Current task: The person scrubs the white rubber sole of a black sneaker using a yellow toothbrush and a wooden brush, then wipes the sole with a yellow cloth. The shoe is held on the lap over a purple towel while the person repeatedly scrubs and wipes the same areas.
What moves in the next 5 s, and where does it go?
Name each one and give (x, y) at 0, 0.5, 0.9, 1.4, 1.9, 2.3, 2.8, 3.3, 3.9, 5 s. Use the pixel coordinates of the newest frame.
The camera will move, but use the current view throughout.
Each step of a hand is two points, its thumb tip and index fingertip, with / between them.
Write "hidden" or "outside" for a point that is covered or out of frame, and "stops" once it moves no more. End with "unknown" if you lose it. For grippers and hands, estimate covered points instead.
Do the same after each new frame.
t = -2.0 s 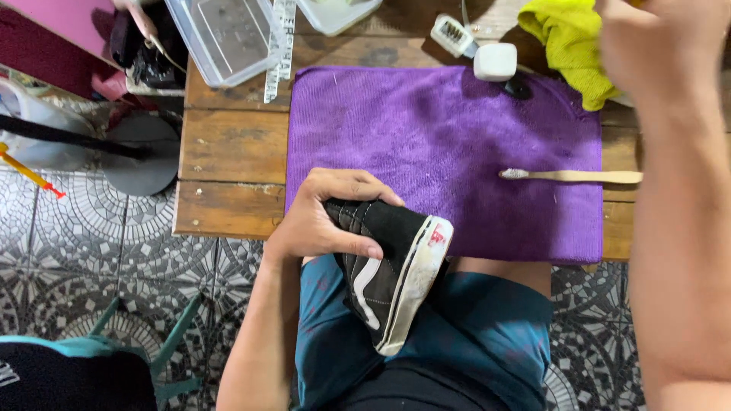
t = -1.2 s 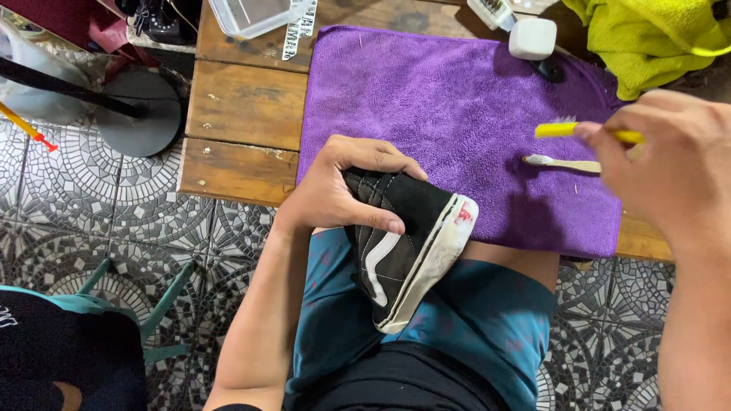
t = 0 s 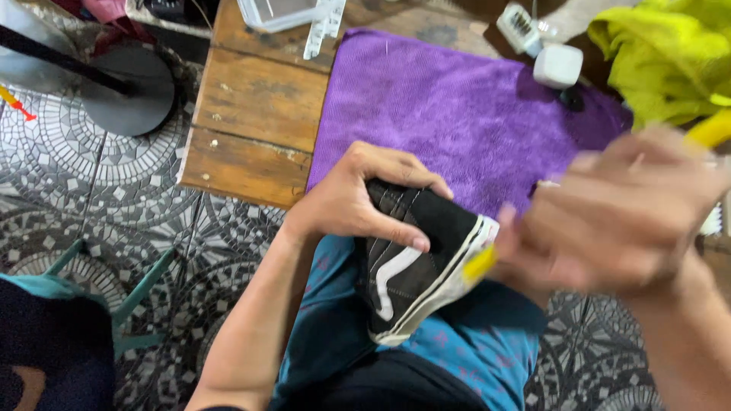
yellow toothbrush: (600, 196) (593, 185) (576, 236) (595, 256) (628, 260) (589, 237) (586, 233) (579, 195) (566, 210) (573, 192)
right hand: (499, 204)/(568, 251) (491, 209)/(546, 249) (491, 245)/(519, 256) (504, 253)/(546, 274) (490, 252)/(557, 292) (511, 222)/(554, 273) (524, 205)/(561, 257) (529, 175)/(569, 231) (525, 173)/(569, 227) (501, 174)/(545, 222)

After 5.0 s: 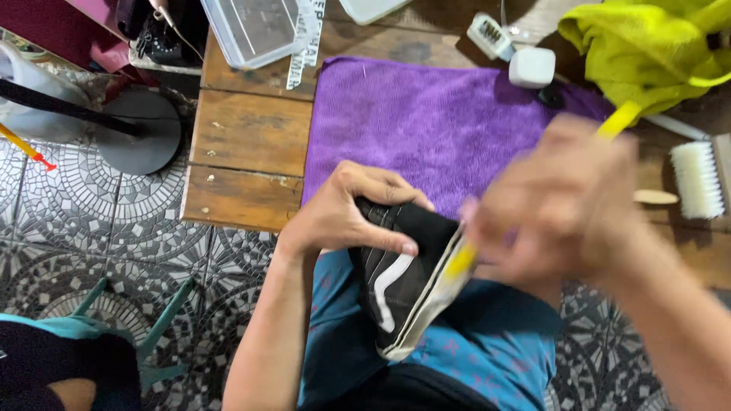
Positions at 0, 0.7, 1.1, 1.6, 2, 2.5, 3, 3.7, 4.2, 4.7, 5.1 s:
yellow toothbrush: (543, 191) (559, 204) (557, 246) (555, 232) (567, 187) (552, 229) (557, 213) (539, 228) (543, 217) (545, 226) (536, 268)
right hand: (472, 180)/(520, 223) (466, 205)/(528, 255) (467, 223)/(527, 273) (486, 211)/(530, 263) (513, 157)/(556, 217) (503, 193)/(555, 248) (465, 209)/(547, 242) (441, 214)/(509, 268) (443, 220)/(504, 266) (435, 229)/(496, 268) (433, 258)/(494, 301)

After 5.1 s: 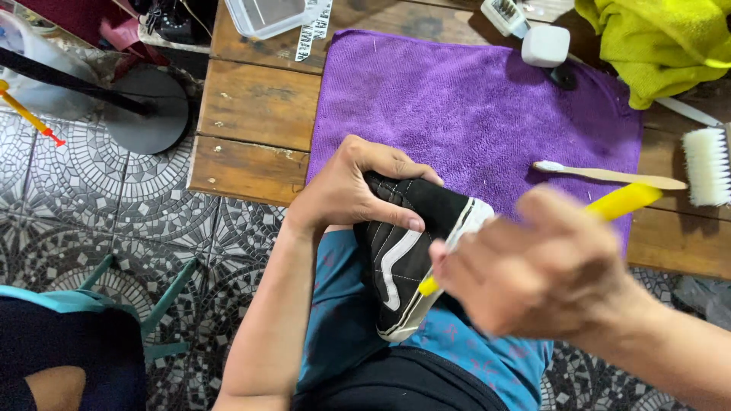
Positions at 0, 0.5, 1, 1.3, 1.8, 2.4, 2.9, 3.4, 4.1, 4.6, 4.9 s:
yellow toothbrush: (539, 239) (573, 228) (566, 219) (525, 236) (557, 182) (521, 231) (568, 196) (632, 198) (559, 212) (569, 208) (528, 242)
right hand: (437, 228)/(496, 272) (452, 196)/(507, 243) (472, 231)/(529, 280) (450, 228)/(494, 258) (448, 181)/(507, 232) (451, 211)/(489, 248) (488, 171)/(530, 215) (590, 159)/(631, 232) (469, 209)/(534, 258) (486, 202)/(543, 253) (453, 228)/(498, 256)

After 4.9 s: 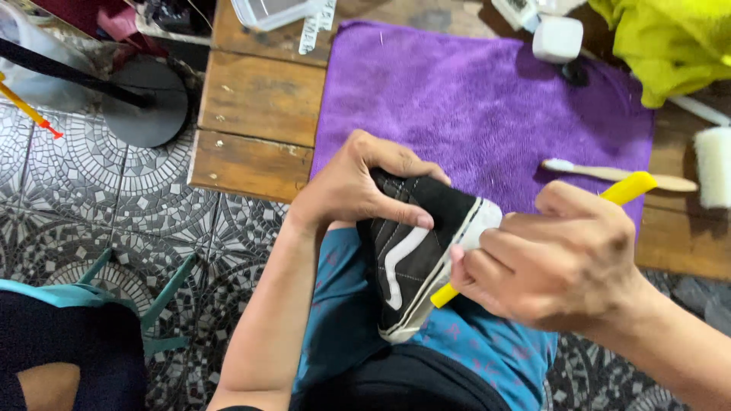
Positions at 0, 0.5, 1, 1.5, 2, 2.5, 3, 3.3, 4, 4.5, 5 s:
yellow toothbrush: (544, 240) (568, 189) (553, 155) (564, 142) (537, 175) (531, 183) (568, 178) (596, 159) (597, 166) (590, 199) (584, 196)
right hand: (465, 224)/(510, 253) (472, 179)/(528, 229) (491, 152)/(548, 199) (493, 141)/(543, 190) (481, 158)/(530, 197) (477, 164)/(537, 207) (487, 181)/(546, 228) (516, 164)/(567, 213) (511, 178)/(561, 228) (481, 192)/(542, 258) (487, 185)/(548, 243)

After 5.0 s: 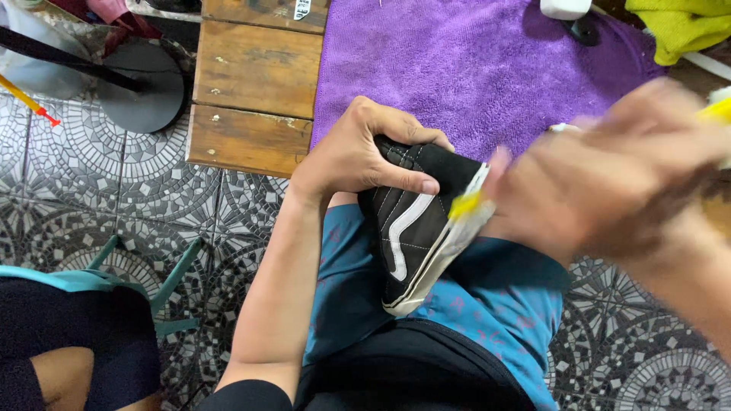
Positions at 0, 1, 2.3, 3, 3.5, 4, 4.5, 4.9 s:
black sneaker with white sole: (423, 225) (444, 207) (438, 205) (433, 213) (434, 223) stops
yellow toothbrush: (594, 158) (607, 129) (572, 155) (569, 144) (572, 161) (558, 151) (560, 152) (556, 136)
right hand: (493, 151)/(556, 208) (546, 98)/(570, 155) (541, 112)/(569, 169) (545, 113)/(575, 172) (548, 121)/(584, 185) (537, 123)/(567, 177) (535, 119)/(576, 173) (531, 111)/(575, 169)

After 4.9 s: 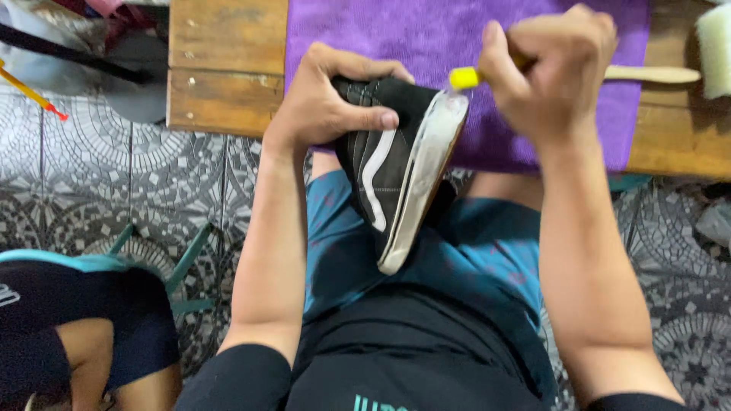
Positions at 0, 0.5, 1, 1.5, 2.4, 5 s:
black sneaker with white sole: (400, 166) (420, 154) (462, 50) (445, 20) (441, 13) (455, 67)
yellow toothbrush: (520, 59) outside outside outside outside outside
left hand: (403, 125)/(407, 86) (426, 127)/(425, 78) outside outside outside outside
right hand: (493, 36)/(542, 93) outside/(612, 41) outside outside outside outside

